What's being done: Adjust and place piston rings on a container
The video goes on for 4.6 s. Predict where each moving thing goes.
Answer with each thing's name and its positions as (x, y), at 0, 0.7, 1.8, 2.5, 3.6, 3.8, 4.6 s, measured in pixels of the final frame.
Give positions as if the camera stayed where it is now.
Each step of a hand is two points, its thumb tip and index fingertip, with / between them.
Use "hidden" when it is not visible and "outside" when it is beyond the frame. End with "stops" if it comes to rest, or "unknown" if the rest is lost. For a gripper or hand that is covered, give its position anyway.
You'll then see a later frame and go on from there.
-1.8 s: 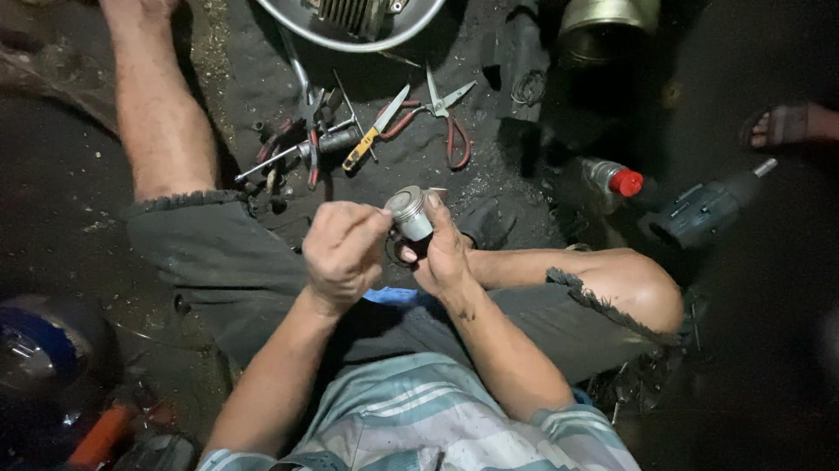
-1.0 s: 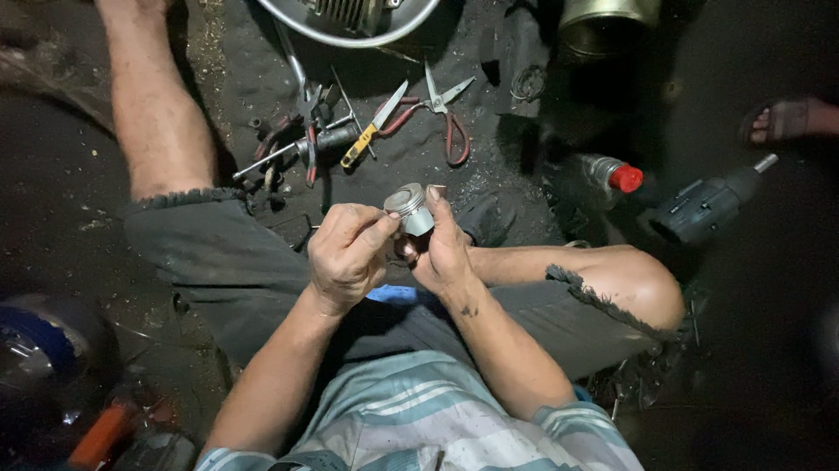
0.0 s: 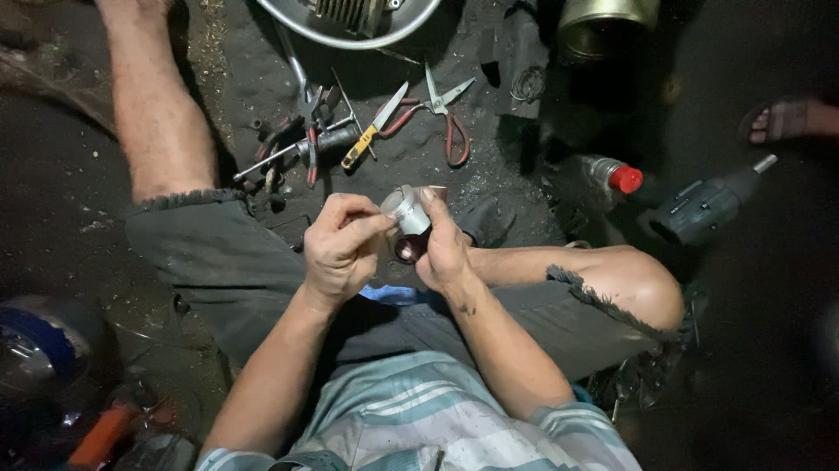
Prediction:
silver metal piston: (406, 211) (401, 210) (407, 210) (405, 205) (477, 211) (481, 212) (482, 199)
left hand: (374, 214)/(390, 221) (393, 221)/(395, 227) (405, 227)/(394, 230) (404, 224)/(397, 227) (353, 215)/(365, 224) (410, 252)/(409, 254) (414, 245)/(414, 251)
right hand: (415, 184)/(407, 205) (416, 199)/(406, 202) (416, 192)/(399, 194) (415, 199)/(403, 190) (504, 200)/(452, 196) (512, 199)/(455, 191) (512, 188)/(462, 181)

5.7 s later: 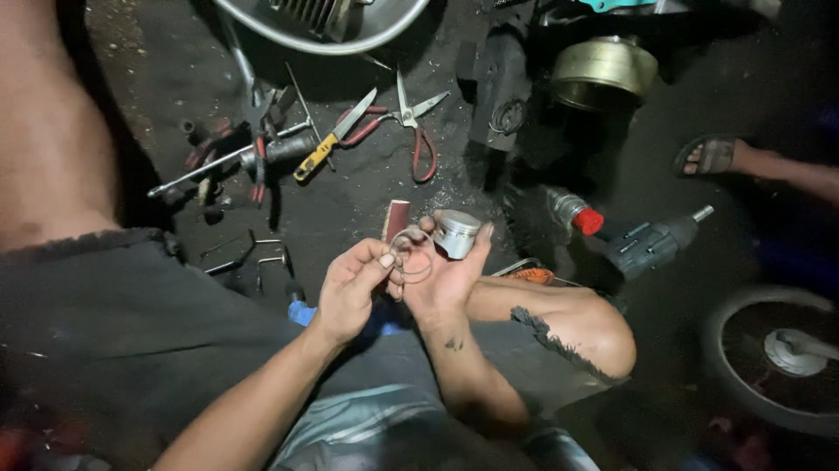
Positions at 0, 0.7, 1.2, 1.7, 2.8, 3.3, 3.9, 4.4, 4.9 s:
silver metal piston: (455, 233) (532, 265) (493, 244) (502, 264) (513, 286) (505, 287) (508, 286) (513, 290) (515, 296)
dark piston ring: (410, 254) (349, 281) (474, 246) (502, 265) (512, 284) (505, 285) (509, 284) (512, 288) (515, 296)
silver piston ring: (416, 266) (479, 242) (547, 217) hidden hidden hidden hidden hidden hidden
left hand: (390, 255)/(396, 261) (348, 289)/(348, 280) (459, 269)/(455, 269) (486, 289)/(467, 252) (494, 299)/(547, 271) (486, 310)/(514, 265) (493, 308)/(519, 262) (498, 317)/(521, 269) (495, 311)/(521, 272)
right hand: (491, 225)/(437, 216) (510, 298)/(543, 235) (480, 290)/(507, 208) (535, 269)/(512, 223) (484, 329)/(519, 239) (513, 302)/(532, 253) (486, 314)/(538, 248) (487, 310)/(541, 253) (510, 316)/(541, 264)

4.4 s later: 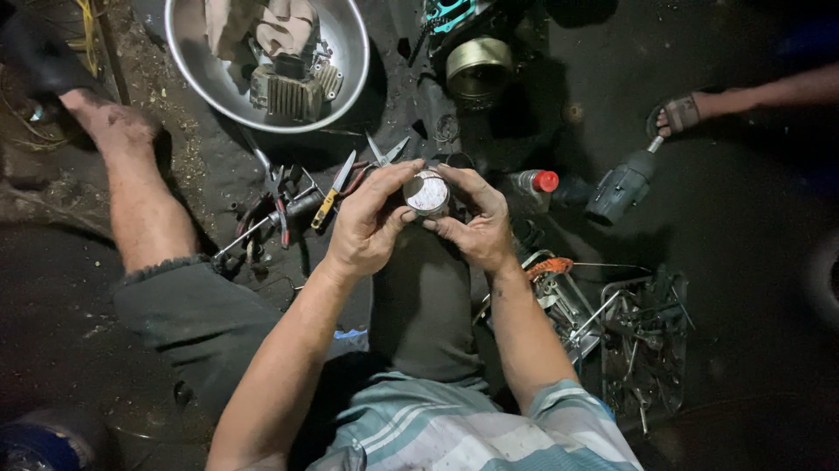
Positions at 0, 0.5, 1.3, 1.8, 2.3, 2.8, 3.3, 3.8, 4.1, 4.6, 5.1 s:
dark piston ring: (425, 192) (431, 199) (428, 201) (430, 200) (430, 201) (434, 193) (432, 172) (433, 178) (434, 190) (433, 198) (432, 198)
silver piston ring: hidden hidden (464, 175) (472, 181) (475, 192) (476, 184) (470, 172) (474, 177) (477, 181) (478, 190) (477, 190)
left hand: (416, 210)/(416, 170) (422, 216)/(421, 175) (423, 225)/(423, 179) (426, 220)/(423, 177) (431, 221)/(421, 181) (421, 212)/(427, 174) (418, 181)/(421, 150) (422, 201)/(422, 160) (428, 212)/(427, 169) (433, 220)/(426, 179) (427, 218)/(427, 182)
right hand: (422, 223)/(440, 166) (435, 217)/(441, 171) (432, 222)/(440, 174) (437, 219)/(441, 174) (441, 221)/(447, 183) (441, 212)/(446, 177) (451, 181)/(447, 153) (445, 199)/(452, 162) (441, 212)/(448, 173) (443, 216)/(447, 181) (439, 217)/(445, 183)

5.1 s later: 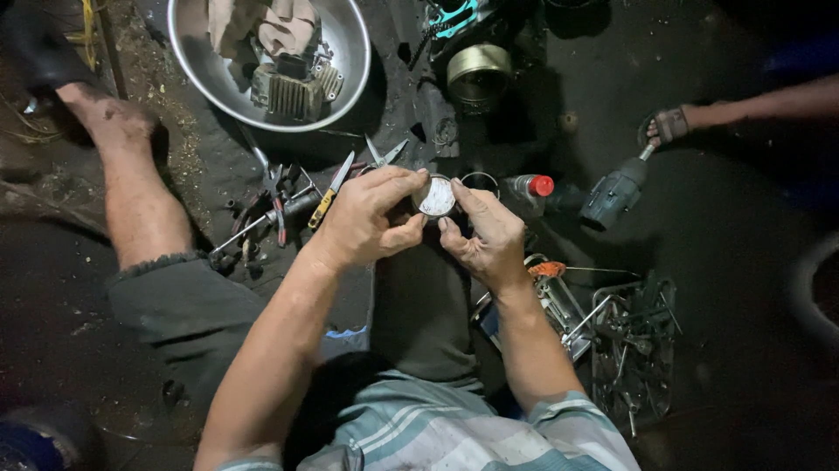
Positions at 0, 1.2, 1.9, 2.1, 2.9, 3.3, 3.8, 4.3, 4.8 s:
silver metal piston: (434, 196) (431, 198) (430, 197) (430, 198) (431, 199) (432, 201) (429, 205) (417, 218) (370, 242)
silver piston ring: (478, 190) (475, 190) (474, 185) (474, 186) (473, 186) (471, 189) (470, 192) (444, 200) (414, 209)
left hand: (428, 216)/(430, 180) (424, 219)/(428, 184) (427, 217)/(428, 179) (426, 218)/(427, 181) (431, 217)/(427, 184) (431, 224)/(428, 179) (421, 227)/(426, 186) (419, 236)/(402, 189) (382, 264)/(362, 212)
right hand: (440, 215)/(447, 182) (440, 217)/(446, 182) (439, 215)/(447, 177) (440, 215)/(446, 177) (440, 218)/(446, 179) (441, 221)/(448, 182) (436, 217)/(444, 185) (403, 241)/(425, 192) (368, 260)/(377, 213)

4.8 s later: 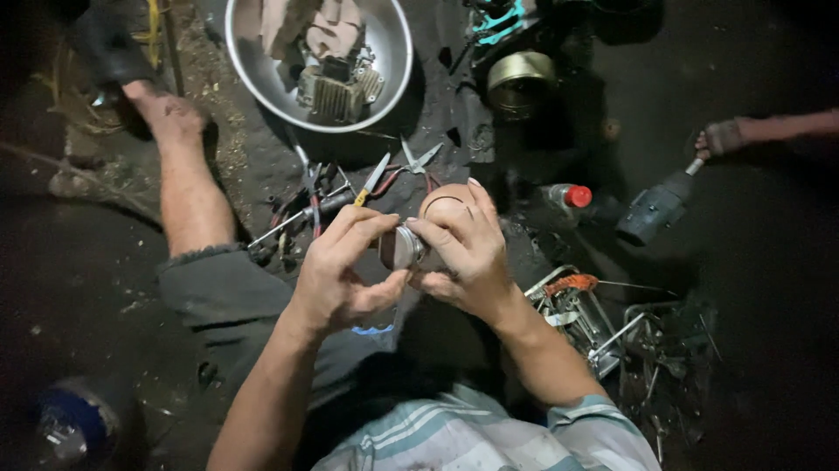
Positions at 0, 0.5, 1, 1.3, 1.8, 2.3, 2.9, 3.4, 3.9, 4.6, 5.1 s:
silver metal piston: (401, 247) (469, 214) (483, 218) (486, 213) (490, 205) stops
silver piston ring: (447, 217) (491, 221) (543, 225) (488, 241) (358, 257) (349, 254) (359, 249) (366, 246) (363, 243) (365, 242) (358, 244)
left hand: (412, 271)/(396, 218) (477, 238)/(469, 184) (484, 246)/(465, 177) (421, 221)/(443, 226) (331, 264)/(337, 286) (327, 260)/(331, 279) (338, 271)/(338, 269) (337, 268)/(342, 258) (359, 262)/(360, 266) (360, 264)/(363, 263) (333, 262)/(341, 256)
right hand: (398, 266)/(410, 220) (464, 252)/(495, 192) (589, 207)/(566, 232) (535, 211)/(491, 237) (390, 248)/(362, 238) (371, 256)/(367, 264) (372, 249)/(360, 243) (375, 244)/(371, 256) (367, 243)/(364, 254) (369, 243)/(366, 253) (380, 235)/(363, 229)

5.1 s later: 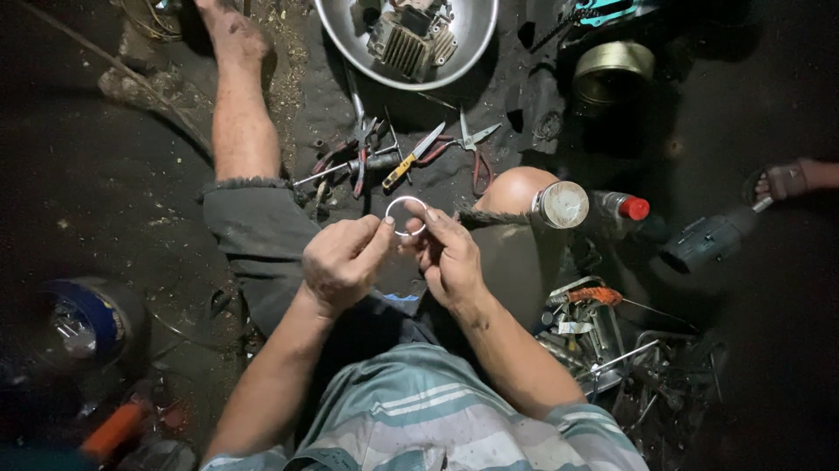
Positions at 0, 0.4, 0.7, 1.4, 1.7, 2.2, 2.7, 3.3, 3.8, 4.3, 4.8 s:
silver metal piston: (561, 204) (561, 204) (561, 204) (574, 220) (572, 220) (570, 218) (572, 221) (573, 214) (570, 216) (565, 215) (561, 216)
silver piston ring: (406, 216) (405, 213) (407, 220) (592, 222) (589, 223) (565, 217) (567, 220) (568, 213) (565, 213) (561, 214) (557, 215)
left hand: (383, 230)/(391, 225) (380, 224)/(392, 219) (388, 233)/(398, 229) (575, 221)/(564, 225) (570, 225)/(568, 231) (548, 239)/(552, 224) (549, 239)/(590, 182) (558, 236)/(575, 190) (553, 236)/(564, 191) (547, 234)/(560, 191) (543, 235)/(559, 192)
right hand: (428, 211)/(409, 201) (426, 210)/(409, 203) (425, 215)/(410, 209) (534, 226)/(628, 198) (542, 242)/(629, 194) (555, 240)/(568, 234) (545, 240)/(611, 201) (559, 234)/(586, 194) (561, 237)/(588, 196) (562, 237)/(585, 196) (556, 237)/(581, 193)

